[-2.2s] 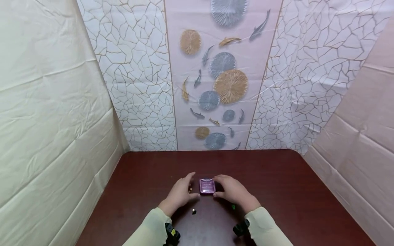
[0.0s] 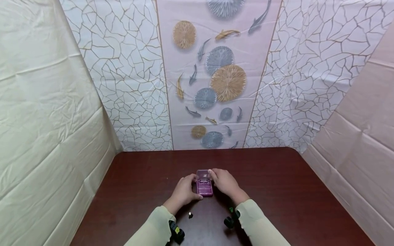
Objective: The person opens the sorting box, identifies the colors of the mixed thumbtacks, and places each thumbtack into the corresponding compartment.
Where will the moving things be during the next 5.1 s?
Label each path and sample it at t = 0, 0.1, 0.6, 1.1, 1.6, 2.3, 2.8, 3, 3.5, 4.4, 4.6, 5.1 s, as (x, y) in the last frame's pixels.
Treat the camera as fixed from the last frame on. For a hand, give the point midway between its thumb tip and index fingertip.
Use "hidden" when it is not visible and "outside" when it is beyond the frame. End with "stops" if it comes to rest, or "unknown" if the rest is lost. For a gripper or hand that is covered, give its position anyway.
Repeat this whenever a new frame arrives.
purple thumbtack: (228, 184) (228, 184) (228, 184) (228, 184) (228, 184) (227, 184) (217, 183) (212, 182) (208, 183) hidden hidden hidden
left hand: (205, 186) (205, 187) (204, 186) (204, 185) (194, 187) (187, 188) (188, 189) (188, 190) (186, 189) stops
right hand: (213, 174) (213, 173) (212, 172) (228, 170) (232, 180) (230, 183) (221, 183) (215, 182) (211, 182) (226, 178) (231, 178) (235, 185)

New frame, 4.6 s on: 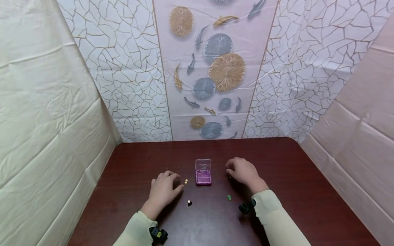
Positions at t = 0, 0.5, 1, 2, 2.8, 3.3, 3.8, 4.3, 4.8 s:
purple thumbtack: (230, 177) (230, 176) (230, 178) (222, 173) (212, 171) (207, 173) (207, 173) stops
right hand: (230, 168) (233, 175) (233, 177) (226, 172) (215, 171) (211, 172) (210, 173) (219, 172) (228, 174)

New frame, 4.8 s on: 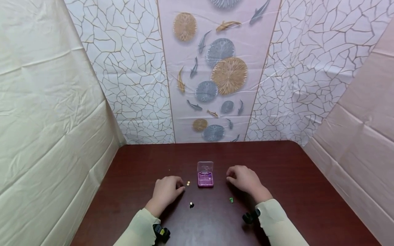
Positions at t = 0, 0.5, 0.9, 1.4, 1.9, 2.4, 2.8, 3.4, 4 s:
gold thumbtack: (188, 184) (188, 185) (188, 184) (189, 183) (187, 175) (195, 174) (200, 172) (202, 174) (204, 177)
left hand: (188, 185) (192, 184) (193, 183) (194, 182) (191, 175) (199, 174) (203, 173) (205, 174) (199, 175)

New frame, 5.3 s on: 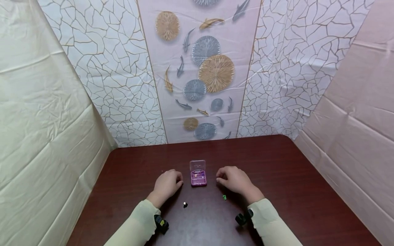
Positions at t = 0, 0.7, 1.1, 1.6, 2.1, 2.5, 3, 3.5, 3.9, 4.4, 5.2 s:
gold thumbtack: (183, 182) (187, 176) (191, 175) stops
left hand: (186, 181) (191, 176) (195, 174) (197, 174) (197, 174) (197, 174) (191, 176) (183, 180) (182, 183) stops
right hand: (220, 178) (221, 179) (222, 179) (221, 179) (222, 179) (222, 180) (223, 180) (225, 183) (226, 192) stops

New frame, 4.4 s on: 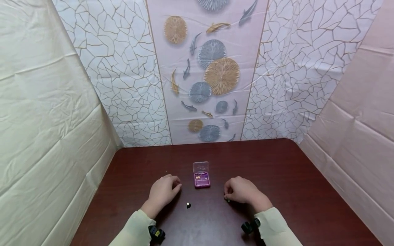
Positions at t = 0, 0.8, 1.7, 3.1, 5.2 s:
green thumbtack: (225, 197) (225, 195) (222, 191) (215, 183) (204, 184)
right hand: (230, 196) (229, 195) (227, 189) (218, 182) unknown

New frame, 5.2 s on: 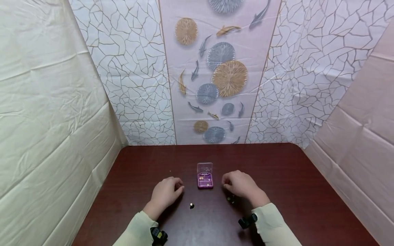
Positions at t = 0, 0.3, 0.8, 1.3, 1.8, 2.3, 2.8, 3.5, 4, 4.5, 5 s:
green thumbtack: hidden hidden (232, 197) (233, 196) (231, 192) (221, 187) (214, 182) (209, 180) (209, 181) stops

